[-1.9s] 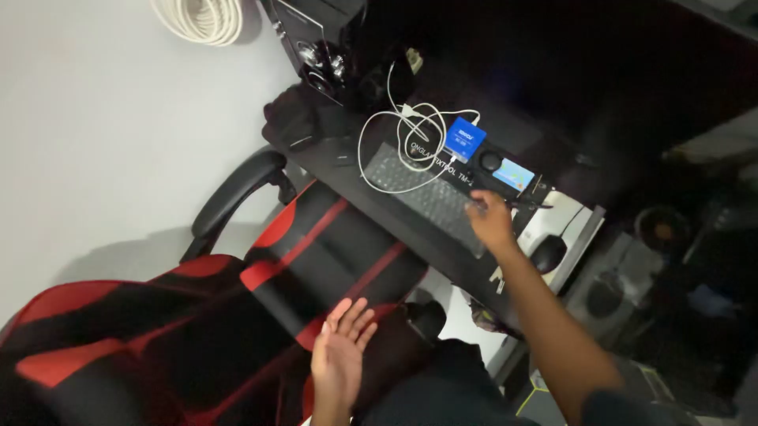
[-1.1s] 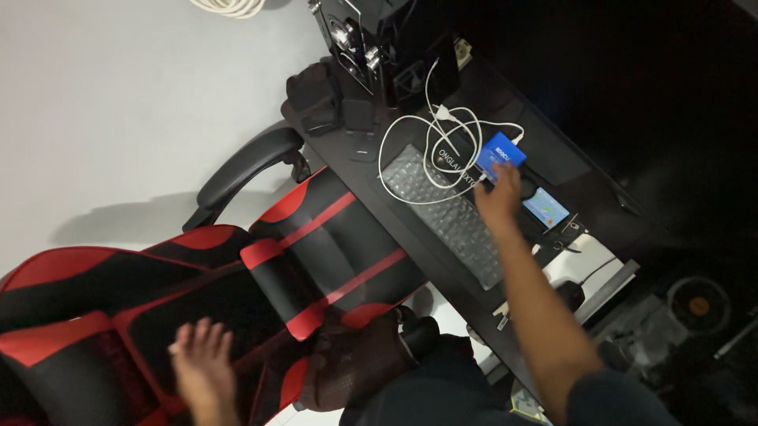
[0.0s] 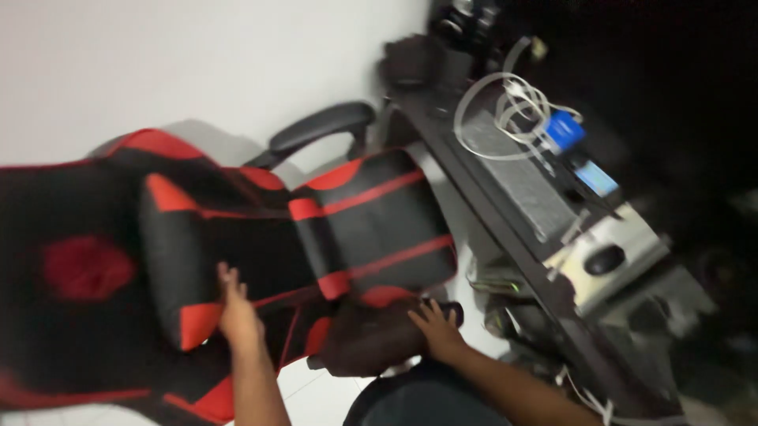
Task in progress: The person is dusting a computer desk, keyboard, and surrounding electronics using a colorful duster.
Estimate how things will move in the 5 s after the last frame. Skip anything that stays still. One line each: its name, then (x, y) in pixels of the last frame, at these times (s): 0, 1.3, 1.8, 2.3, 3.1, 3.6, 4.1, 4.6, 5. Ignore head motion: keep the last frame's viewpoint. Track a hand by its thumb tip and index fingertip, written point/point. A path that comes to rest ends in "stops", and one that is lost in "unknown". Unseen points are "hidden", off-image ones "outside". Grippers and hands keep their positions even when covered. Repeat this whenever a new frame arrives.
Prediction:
blue charger box with white power cord: (564, 130) (564, 130) (564, 130) (564, 130) (564, 130) (560, 126) (584, 122) (631, 109) (636, 86)
white USB cable: (483, 124) (483, 124) (483, 124) (483, 124) (483, 124) (495, 129) (495, 134) (499, 129) (492, 146)
red and black gaming chair: (302, 251) hidden (211, 340) stops
right hand: (423, 345)/(409, 311) (469, 227)/(469, 221) (512, 155)/(507, 156) (553, 157)/(553, 156) (546, 150)/(572, 153) (554, 141)/(582, 111) (572, 131)/(615, 107) (616, 124)/(676, 87) (627, 103)/(692, 53)

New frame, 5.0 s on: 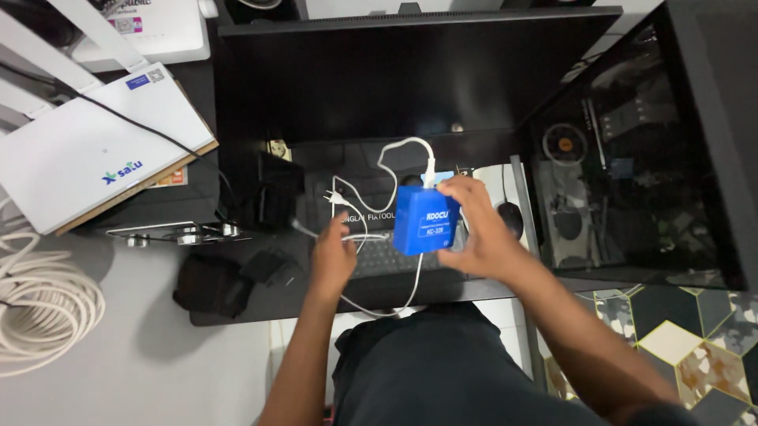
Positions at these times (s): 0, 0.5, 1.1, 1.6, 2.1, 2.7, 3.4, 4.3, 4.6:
blue charger box with white power cord: (426, 220) (470, 251) (485, 259) (402, 332) outside outside outside outside outside
white USB cable: (361, 266) (353, 251) (414, 291) (389, 369) outside outside outside outside outside
left hand: (347, 235)/(342, 211) (349, 200)/(351, 200) (424, 246)/(415, 244) (380, 350)/(376, 319) outside outside outside outside outside
right hand: (441, 247)/(442, 189) (478, 282)/(487, 223) (489, 297)/(502, 226) (441, 354)/(382, 313) outside (415, 343)/(402, 335) (374, 218)/(364, 207) (309, 253)/(303, 250) outside

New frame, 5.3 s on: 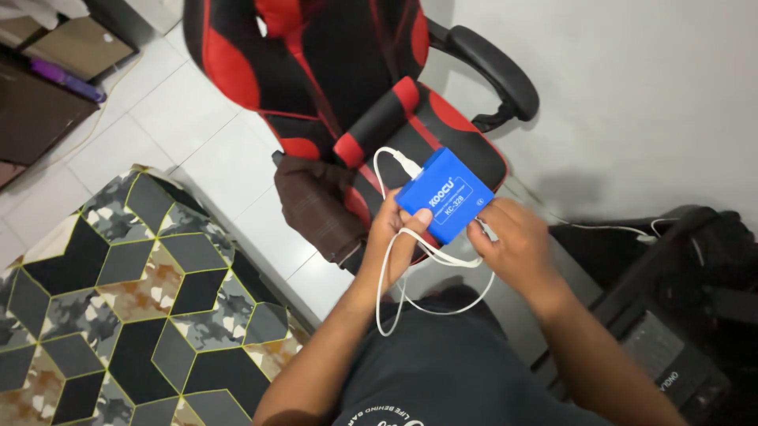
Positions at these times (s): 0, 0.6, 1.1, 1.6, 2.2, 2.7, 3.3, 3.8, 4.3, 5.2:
blue charger box with white power cord: (444, 195) (392, 116) (457, 114) (454, 129) (441, 169) stops
white USB cable: (426, 266) (413, 190) (450, 169) (434, 162) (394, 162) (428, 79) (421, 152) (484, 260) (526, 347) (490, 408)
left hand: (425, 212)/(425, 192) (387, 134)/(384, 133) (453, 126)/(441, 122) (406, 143)/(402, 141) (381, 192)/(384, 184) (389, 115)/(402, 99) (368, 148)/(383, 145) (463, 230)/(483, 208) (502, 330)/(502, 335) (470, 327)/(462, 332)
right hand: (471, 218)/(475, 207) (477, 146)/(475, 127) (477, 104)/(461, 78) (458, 123)/(455, 121) (444, 165)/(446, 160) (442, 143)/(433, 157) (459, 161)/(450, 160) (517, 250)/(507, 240) (573, 365)/(555, 367) outside

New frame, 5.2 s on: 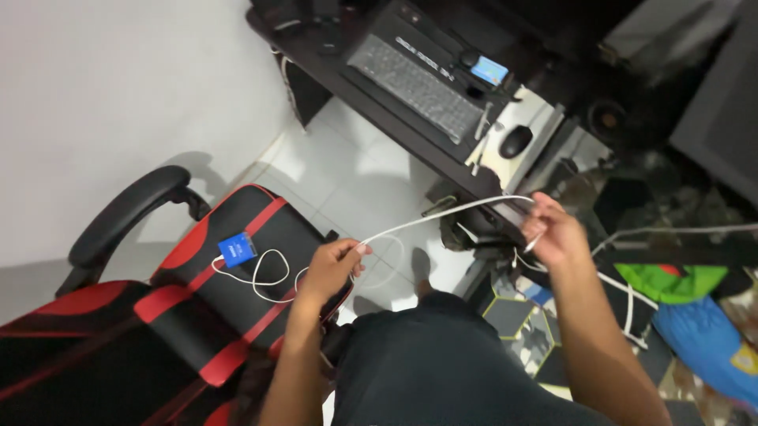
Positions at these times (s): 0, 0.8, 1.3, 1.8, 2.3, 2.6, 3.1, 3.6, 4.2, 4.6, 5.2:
white USB cable: (432, 217) (483, 229) (501, 247) (497, 254) (474, 240) (456, 230) (421, 252) (465, 254) (481, 272) (475, 233) (466, 228)
dark desk drawer: hidden hidden hidden hidden hidden hidden (502, 243) (478, 253) (493, 248) stops
small orange-brown item: hidden hidden hidden hidden hidden hidden hidden (491, 205) (491, 205) (482, 208) (471, 211)
left hand: (361, 248)/(369, 252) (460, 229)/(468, 238) (486, 228)/(487, 236) (472, 236)/(481, 243) (450, 230)/(459, 238) (426, 217)/(433, 226) (394, 239)/(403, 249) (439, 237)/(442, 248) (466, 247)/(467, 259) (457, 230)/(459, 232) (455, 228)/(451, 232)
right hand: (541, 206)/(537, 197) (503, 216)/(486, 219) (511, 246)/(509, 236) (508, 255)/(500, 253) (474, 249)/(470, 248) (475, 242)/(469, 243) (509, 235)/(506, 230) (477, 276)/(469, 275) (480, 275)/(490, 269) (485, 249)/(479, 245) (475, 241)/(477, 238)

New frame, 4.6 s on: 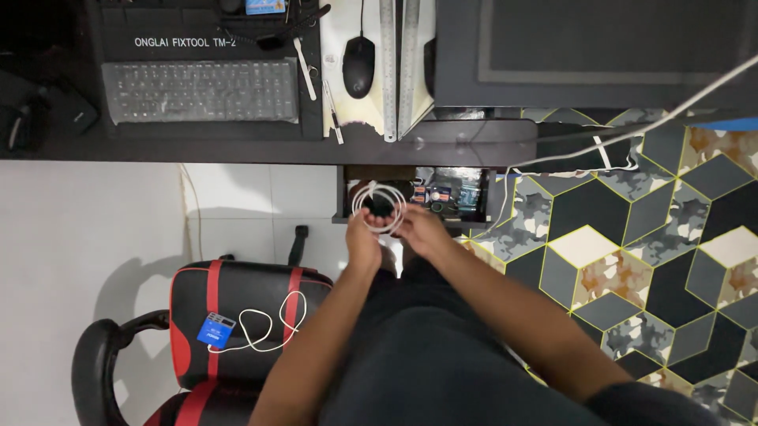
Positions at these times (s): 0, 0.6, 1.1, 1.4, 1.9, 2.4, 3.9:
white USB cable: (379, 207) (373, 199) (337, 255) (334, 266) (361, 212) (384, 191) (379, 194)
white USB cable: (646, 130) (646, 130) (646, 130) (646, 130) (646, 130) (646, 130) (589, 146)
small orange-brown item: (361, 188) (358, 190) (356, 192) (356, 191) hidden hidden (423, 195)
left hand: (362, 211)/(366, 212) (363, 205)/(364, 207) (331, 265)/(339, 267) (328, 275)/(338, 276) (350, 223)/(353, 227) (373, 195)/(368, 198) (407, 224)/(406, 215)
right hand: (403, 208)/(396, 206) (393, 200)/(394, 192) (357, 209)/(366, 202) (361, 203)/(366, 202) (417, 206)/(426, 197) (410, 208)/(408, 192) outside

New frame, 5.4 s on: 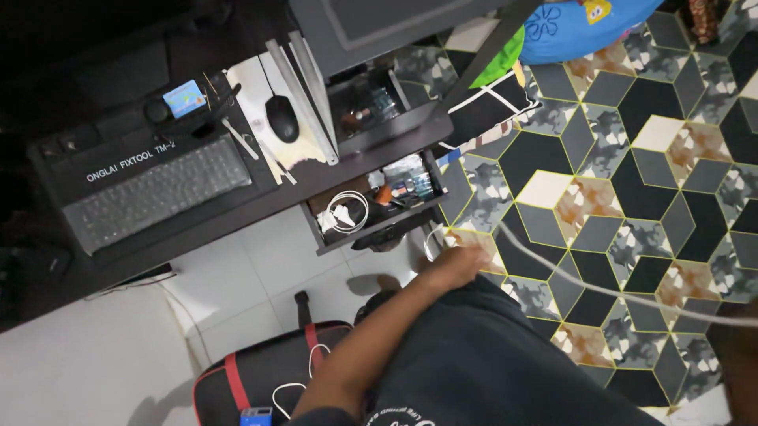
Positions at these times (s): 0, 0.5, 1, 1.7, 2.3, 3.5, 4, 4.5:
white USB cable: (580, 284) (476, 246) (478, 265) (477, 280) (480, 255) (475, 265) (465, 276) (487, 306)
left hand: (481, 271)/(483, 267) (433, 267)/(444, 253) (441, 251)/(433, 240) (410, 253)/(428, 255) (453, 235)/(468, 242) (444, 267)/(459, 262) (428, 271)/(437, 259) (472, 289)/(487, 297)

